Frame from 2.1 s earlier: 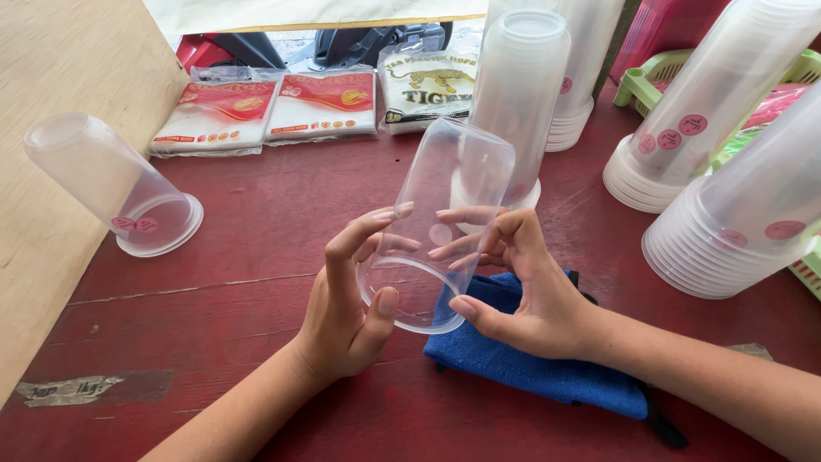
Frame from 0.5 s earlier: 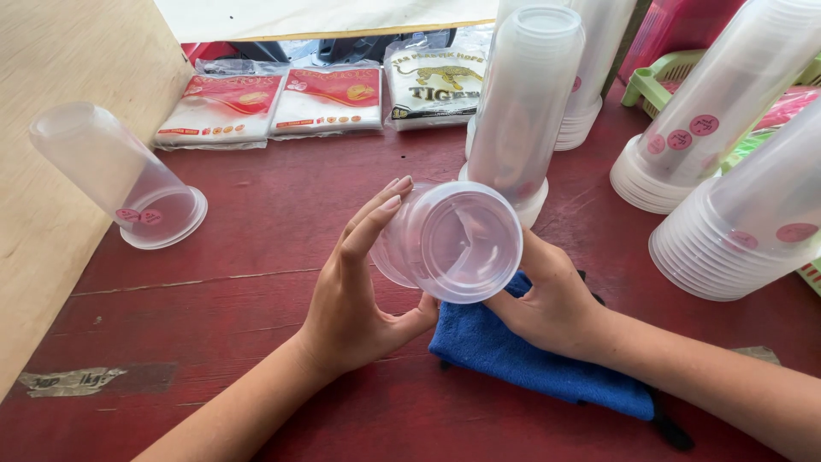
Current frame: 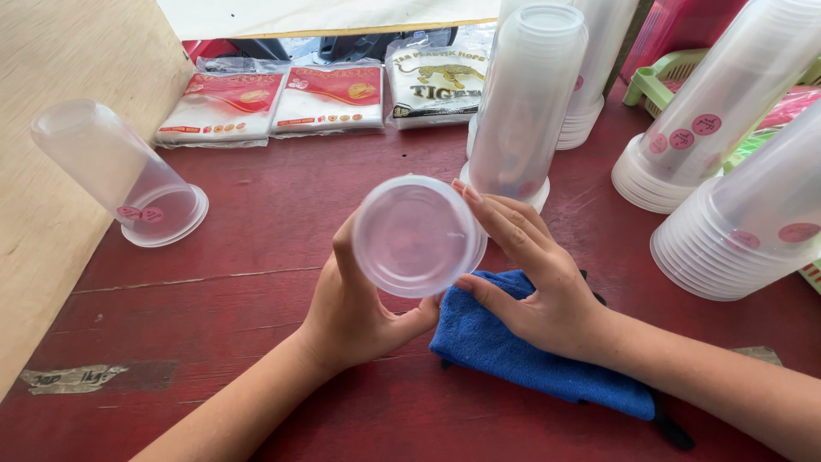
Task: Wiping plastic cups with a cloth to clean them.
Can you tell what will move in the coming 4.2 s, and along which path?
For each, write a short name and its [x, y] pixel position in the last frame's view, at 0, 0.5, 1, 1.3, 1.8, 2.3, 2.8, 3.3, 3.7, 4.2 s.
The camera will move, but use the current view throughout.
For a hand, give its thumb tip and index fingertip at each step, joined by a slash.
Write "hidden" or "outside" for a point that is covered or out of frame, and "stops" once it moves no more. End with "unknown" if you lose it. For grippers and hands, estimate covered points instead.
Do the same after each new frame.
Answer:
clear plastic cup: [421, 236] [408, 230] [413, 230] [414, 230] [413, 233] [407, 227] [421, 223] [436, 218] [438, 216] [422, 205]
left hand: [439, 294]/[373, 213] [449, 285]/[416, 212] [448, 292]/[413, 208] [445, 290]/[409, 211] [446, 291]/[416, 218] [449, 288]/[430, 217] [440, 289]/[394, 208] [444, 285]/[385, 202] [443, 283]/[387, 203] [428, 273]/[372, 185]
right hand: [460, 282]/[470, 193] [464, 277]/[505, 190] [460, 282]/[496, 202] [462, 281]/[496, 205] [459, 284]/[491, 210] [457, 286]/[484, 206] [457, 287]/[482, 199] [456, 284]/[482, 195] [456, 284]/[482, 194] [455, 300]/[479, 196]

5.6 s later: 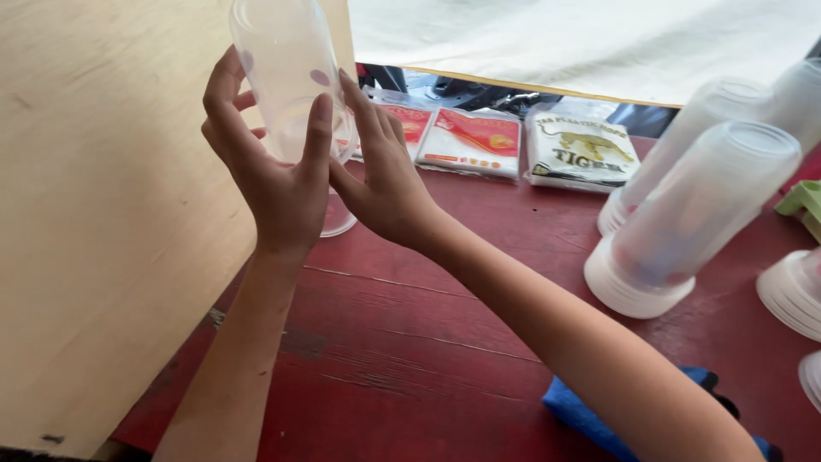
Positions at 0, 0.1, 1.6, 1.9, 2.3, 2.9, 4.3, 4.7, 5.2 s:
clear plastic cup: [293, 74] [284, 81] [324, 181] stops
stack of clear plastic cups: [686, 221] [686, 221] [686, 221] [686, 221] [686, 221] [642, 194] [621, 193] stops
left hand: [324, 103]/[239, 57] [308, 98]/[232, 65] [477, 227]/[466, 191] [533, 286]/[524, 267] [628, 287]/[601, 186] [630, 271]/[589, 198] outside outside outside
right hand: [319, 158]/[344, 77] [312, 159]/[331, 86] [536, 350]/[525, 338] [595, 336]/[582, 335] [653, 315]/[661, 293] [764, 225]/[802, 198] outside outside outside

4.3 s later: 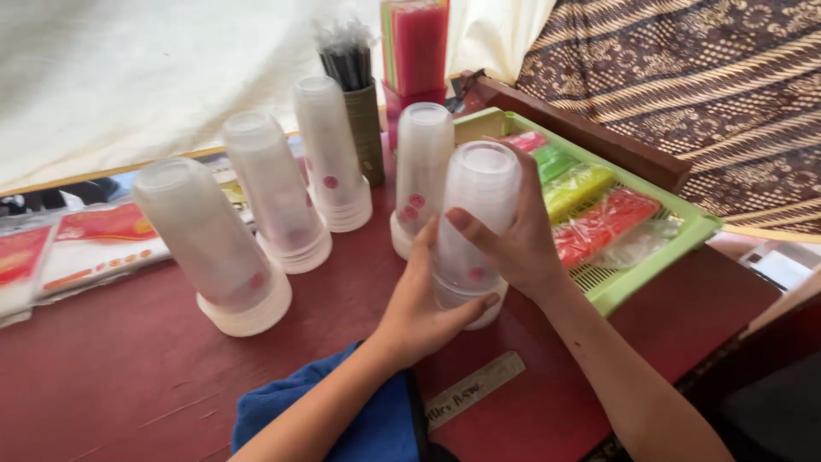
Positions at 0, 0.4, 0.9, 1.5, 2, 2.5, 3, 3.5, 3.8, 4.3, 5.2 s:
clear plastic cup: [477, 216] [498, 207] [601, 187] [603, 141] [384, 249] [146, 390] [140, 370] [151, 365] [198, 417] [257, 425] [265, 398]
blue cloth: [346, 417] [346, 417] [346, 417] [346, 417] [346, 417] [346, 417] [306, 427] [374, 392] [355, 355] [347, 341] [344, 395]
left hand: [497, 299]/[437, 211] [497, 300]/[455, 221] [496, 311]/[465, 236] [490, 297]/[414, 213] [300, 219]/[389, 199] [110, 378]/[121, 304] [156, 386]/[82, 329] [187, 399]/[85, 334] [141, 381]/[170, 349] [176, 385]/[264, 413] [187, 394]/[247, 363]
right hand: [457, 211]/[503, 136] [480, 203]/[534, 125] [610, 205]/[658, 121] [697, 203]/[674, 134] [394, 316]/[441, 304] [327, 454]/[303, 410] outside/[251, 397] [295, 390]/[301, 357] [307, 327]/[312, 284] [275, 377]/[243, 382] [278, 419]/[248, 381]

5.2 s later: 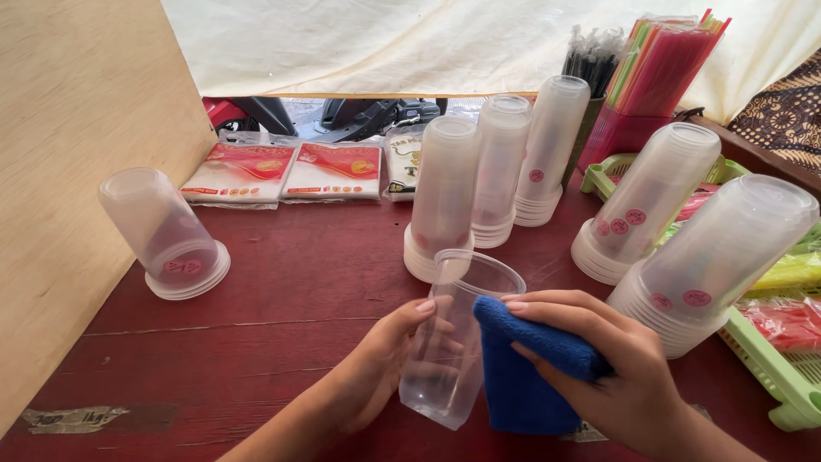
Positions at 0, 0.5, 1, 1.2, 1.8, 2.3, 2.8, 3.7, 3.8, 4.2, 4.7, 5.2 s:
clear plastic cup: [455, 339] [436, 335] [436, 344] [440, 353] [457, 366] [453, 366] [449, 363] [447, 361] [449, 362] [455, 369] [464, 374] [458, 375]
blue cloth: [532, 366] [536, 383] [577, 356] [568, 347] [596, 288] [521, 349] [510, 362] [520, 419] [524, 422] [549, 361] [540, 344] [528, 348]
left hand: [427, 305]/[456, 303] [431, 307]/[423, 276] [445, 317]/[449, 299] [458, 334]/[436, 303] [447, 328]/[451, 296] [445, 326]/[446, 303] [437, 316]/[442, 316] [438, 318]/[438, 307] [443, 322]/[440, 304] [458, 334]/[457, 305] [462, 342]/[447, 312] [463, 344]/[440, 319]
right hand: [526, 354]/[514, 312] [526, 373]/[510, 328] [575, 299]/[571, 281] [563, 307]/[569, 284] [605, 284]/[594, 257] [505, 351]/[500, 325] [498, 371]/[481, 343] [499, 436]/[485, 414] [503, 437]/[490, 416] [532, 359]/[528, 338] [520, 349]/[520, 324] [507, 352]/[504, 332]

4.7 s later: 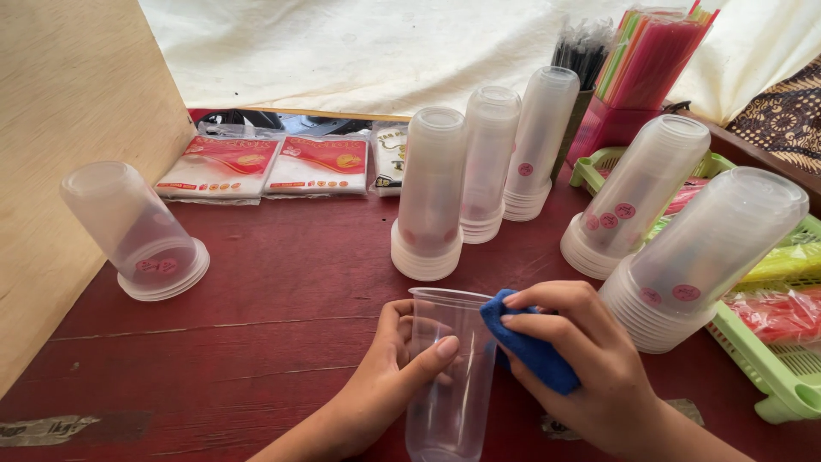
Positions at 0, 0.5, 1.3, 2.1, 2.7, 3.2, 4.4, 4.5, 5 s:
clear plastic cup: [453, 375] [446, 376] [442, 373] [429, 370] [427, 371] [427, 370] [444, 378] [450, 381] [451, 385]
blue cloth: [530, 344] [518, 348] [510, 360] [502, 387] [507, 399] [512, 402] [537, 353] [537, 353] [519, 355]
left hand: [450, 342]/[435, 311] [451, 344]/[428, 317] [451, 337]/[419, 315] [406, 302]/[403, 311] [405, 300]/[400, 309] [406, 300]/[401, 308] [433, 321]/[420, 313] [442, 330]/[428, 307] [452, 345]/[441, 322]
right hand: [509, 349]/[509, 324] [496, 353]/[493, 332] [485, 366]/[481, 345] [472, 412]/[465, 388] [469, 428]/[446, 405] [471, 448]/[442, 427] [521, 327]/[513, 302] [521, 329]/[513, 306] [501, 352]/[485, 329]

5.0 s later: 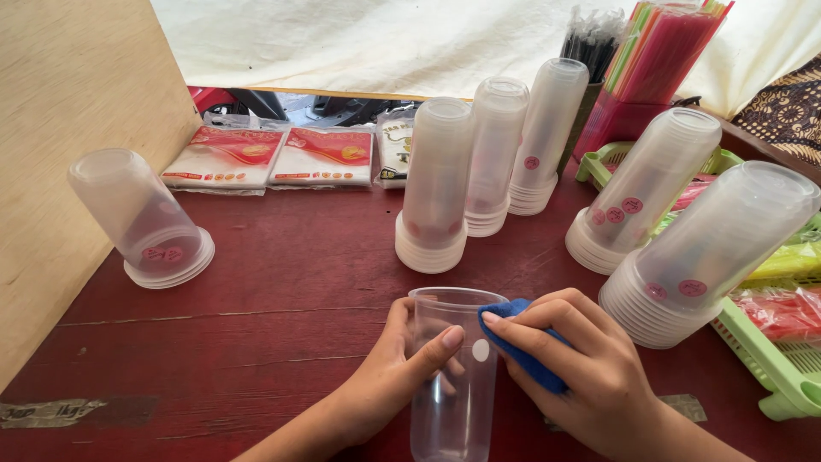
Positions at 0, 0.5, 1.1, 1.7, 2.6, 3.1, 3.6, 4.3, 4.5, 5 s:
blue cloth: [523, 345] [525, 348] [521, 373] [520, 393] [520, 439] [536, 394] [539, 342] [524, 394] [522, 422] [529, 365]
left hand: [456, 335]/[445, 313] [450, 329]/[441, 313] [448, 324]/[435, 311] [448, 323]/[432, 306] [451, 323]/[431, 301] [421, 315]/[432, 307] [457, 334]/[430, 309] [431, 306]/[410, 297] [432, 307]/[409, 293] [426, 308]/[421, 281]
right hand: [505, 342]/[490, 318] [502, 353]/[483, 327] [496, 380]/[472, 356] [490, 409]/[471, 391] outside/[466, 454] [510, 385]/[482, 364] [518, 340]/[516, 316] [497, 422]/[471, 404] outside/[471, 449] [506, 360]/[485, 336]

